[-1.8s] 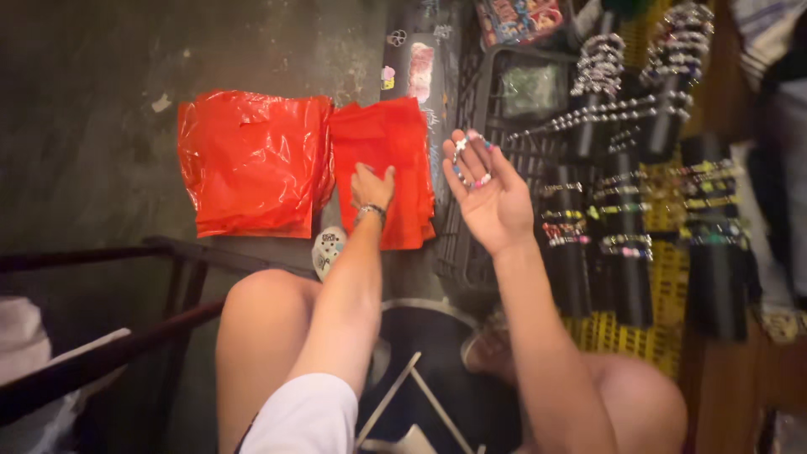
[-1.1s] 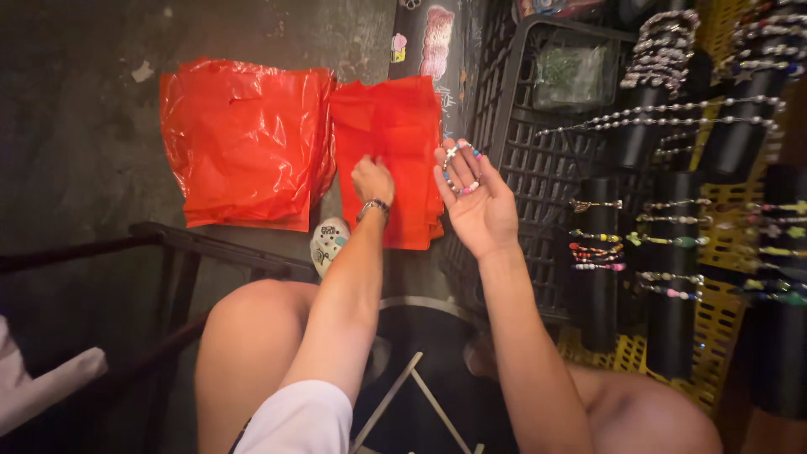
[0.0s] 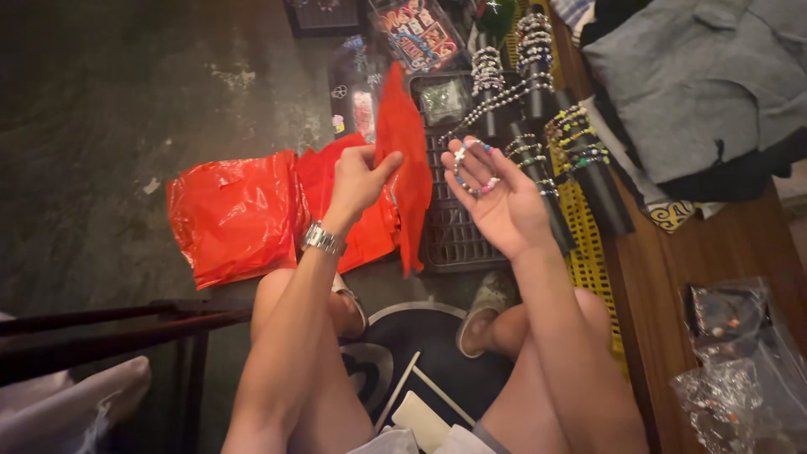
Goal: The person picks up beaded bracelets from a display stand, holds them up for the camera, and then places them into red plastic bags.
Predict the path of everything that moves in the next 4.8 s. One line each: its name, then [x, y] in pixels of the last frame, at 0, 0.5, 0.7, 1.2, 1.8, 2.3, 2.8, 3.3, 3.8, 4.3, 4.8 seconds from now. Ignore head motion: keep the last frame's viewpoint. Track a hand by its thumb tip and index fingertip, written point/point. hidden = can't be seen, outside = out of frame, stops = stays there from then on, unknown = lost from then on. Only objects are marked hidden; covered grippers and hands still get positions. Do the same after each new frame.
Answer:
beaded bracelet with white cross: [477, 168] [501, 174] [498, 170] [486, 178] [464, 182] hidden hidden hidden hidden hidden hidden
red plastic bag: [403, 164] [444, 175] [449, 179] [445, 190] [429, 204] [472, 239] [448, 224] [416, 154] [455, 98] [433, 111] [455, 151]
left hand: [401, 159]/[387, 177] [436, 158]/[414, 180] [436, 164]/[415, 185] [407, 172]/[399, 183] [407, 175]/[401, 185] [463, 198]/[442, 214] [426, 165]/[425, 181] [361, 129]/[371, 144] [358, 84]/[401, 61] [313, 104]/[299, 91] [383, 151]/[376, 124]
right hand: [494, 149]/[467, 138] [521, 159]/[494, 145] [521, 153]/[493, 139] [499, 160]/[483, 154] [477, 160]/[458, 157] [444, 188]/[419, 188] [431, 166]/[415, 166] [616, 149]/[545, 133] [426, 197]/[445, 157] [489, 160]/[480, 145] [511, 165]/[499, 162]

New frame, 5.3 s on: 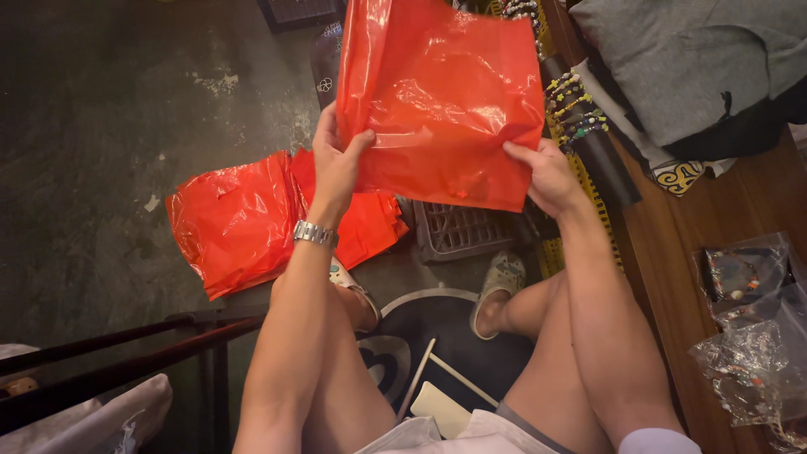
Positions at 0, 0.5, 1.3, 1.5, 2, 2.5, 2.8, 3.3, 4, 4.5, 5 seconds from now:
red plastic bag: [441, 107] [447, 106] [446, 92] [455, 110] [450, 106] [406, 125] [400, 112] [425, 120] [394, 98] [290, 148] [239, 218]
left hand: [376, 131]/[351, 95] [365, 121]/[355, 117] [390, 137]/[340, 98] [377, 129]/[370, 105] [364, 124]/[359, 123] [320, 116]/[332, 117] [317, 113]/[329, 110] [350, 124]/[356, 120] [316, 107]/[315, 98] [225, 141]/[223, 143] [189, 238]/[176, 231]
right hand: [503, 142]/[492, 138] [496, 143]/[491, 135] [498, 170]/[505, 151] [492, 145]/[497, 139] [513, 130]/[515, 123] [500, 161]/[491, 139] [499, 161]/[490, 139] [513, 128]/[502, 130] [493, 133]/[487, 116] [338, 166]/[343, 108] [292, 230]/[294, 195]

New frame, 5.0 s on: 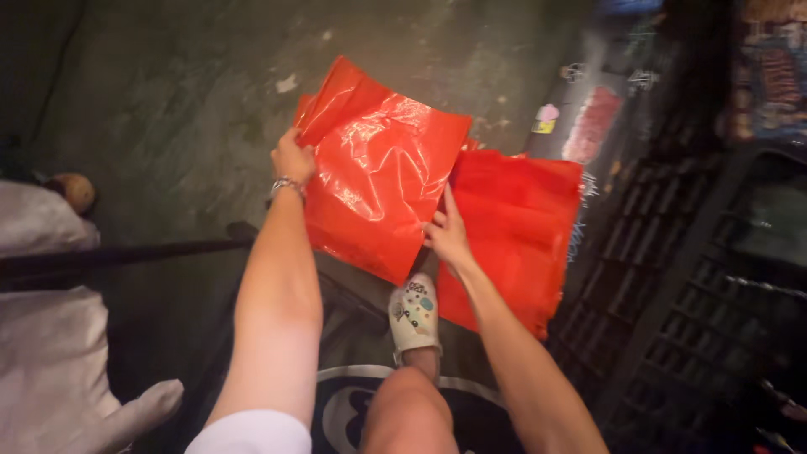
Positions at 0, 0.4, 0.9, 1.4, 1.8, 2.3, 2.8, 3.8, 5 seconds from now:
red plastic bag: [376, 170] [377, 177] [367, 185] stops
beaded bracelet with round blue charm: outside outside outside outside outside outside outside outside [765, 382]
left hand: [311, 149]/[303, 132] [326, 146]/[298, 132] [654, 176]/[651, 150] outside outside outside outside outside outside
right hand: [420, 223]/[448, 183] [421, 223]/[446, 187] [697, 285]/[698, 252] outside outside outside outside outside outside

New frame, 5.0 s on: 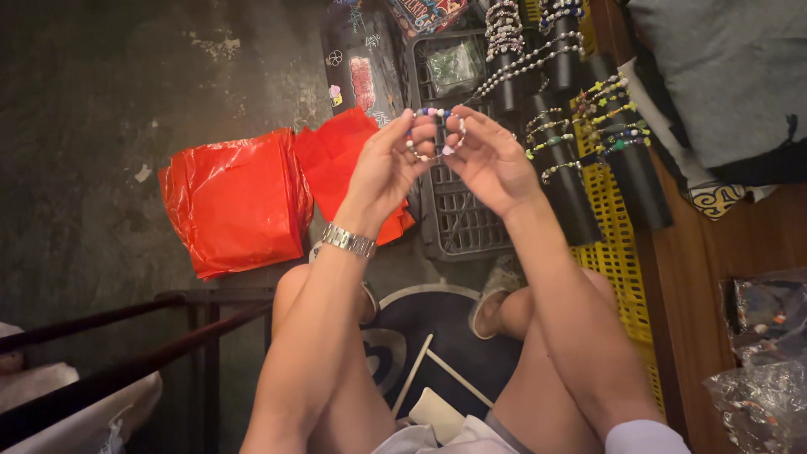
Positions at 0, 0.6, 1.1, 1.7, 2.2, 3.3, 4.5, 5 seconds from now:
beaded bracelet with round blue charm: [435, 134] [458, 126] [465, 149] [470, 143] [476, 147] [471, 140] [479, 150] [479, 140]
left hand: [409, 111]/[426, 117] [432, 106]/[451, 112] [478, 131]/[476, 118] [458, 118]/[461, 122] [478, 131]/[477, 121] [458, 116]/[465, 118] [484, 136]/[480, 118] [464, 122]/[468, 117]
right hand: [468, 121]/[456, 109] [492, 120]/[479, 101] [482, 133]/[478, 120] [488, 134]/[487, 115] [497, 122]/[493, 111] [502, 133]/[495, 126] [487, 132]/[488, 119] [500, 127]/[505, 114]

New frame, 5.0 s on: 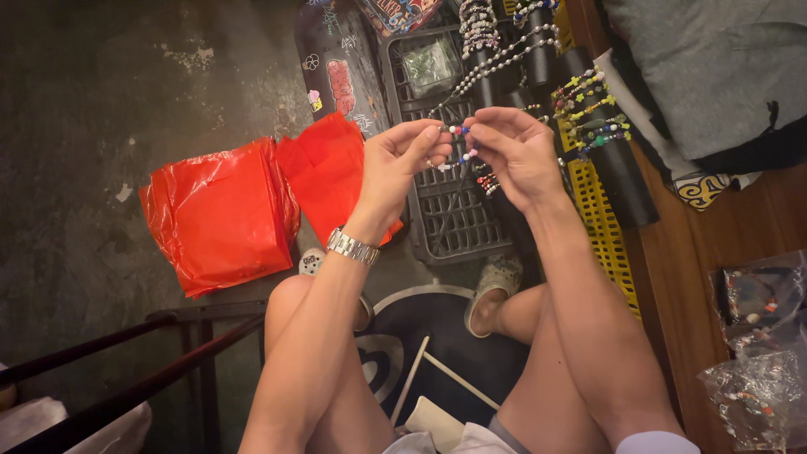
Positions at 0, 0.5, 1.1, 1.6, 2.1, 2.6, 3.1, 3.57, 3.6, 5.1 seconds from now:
beaded bracelet with round blue charm: [454, 145] [451, 142] [441, 131] [453, 139] [451, 136] [460, 149] [457, 151] [443, 147] [442, 147] [450, 126]
left hand: [436, 129]/[441, 122] [431, 124]/[435, 117] [411, 116]/[422, 108] [434, 127]/[439, 121] [422, 122]/[430, 119] [450, 134]/[453, 128] [441, 131]/[446, 128] [432, 121]/[443, 119] [431, 120]/[443, 118] [420, 126]/[436, 110]
right hand: [475, 130]/[479, 115] [479, 127]/[483, 111] [460, 135]/[458, 121] [475, 123]/[464, 120] [479, 118]/[469, 120] [474, 121]/[465, 122] [484, 116]/[465, 128] [463, 143]/[458, 127] [459, 150]/[456, 128] [484, 116]/[472, 111]

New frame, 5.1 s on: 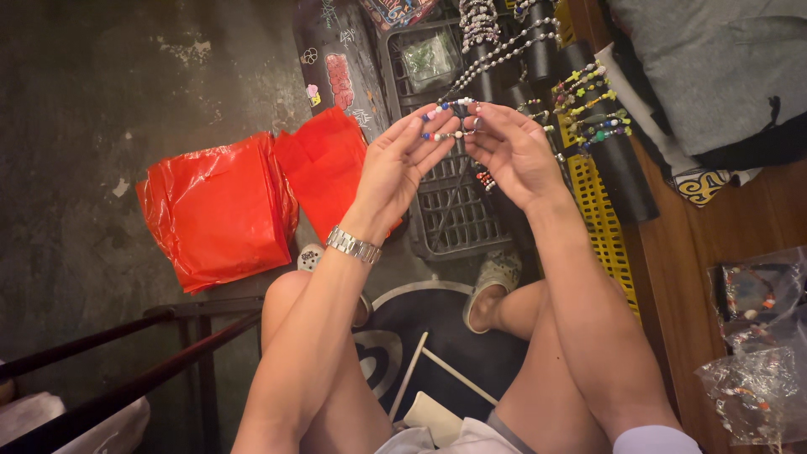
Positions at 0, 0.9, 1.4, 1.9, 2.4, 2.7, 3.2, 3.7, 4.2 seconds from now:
beaded bracelet with round blue charm: [450, 120] [459, 125] [449, 144] [456, 163] [465, 214] [464, 214] [462, 212] [459, 212] [435, 164]
left hand: [419, 120]/[436, 104] [443, 131]/[442, 91] [442, 133]/[450, 114] [451, 146]/[455, 133] [451, 201]/[465, 184] [449, 199]/[464, 183] [446, 195]/[461, 180] [444, 193]/[460, 179] [417, 149]/[429, 137]
right hand: [484, 110]/[472, 105] [470, 129]/[469, 108] [457, 137]/[460, 118] [461, 147]/[459, 134] [496, 200]/[484, 189] [497, 202]/[487, 189] [491, 198]/[480, 184] [488, 197]/[477, 186] [487, 135]/[439, 142]

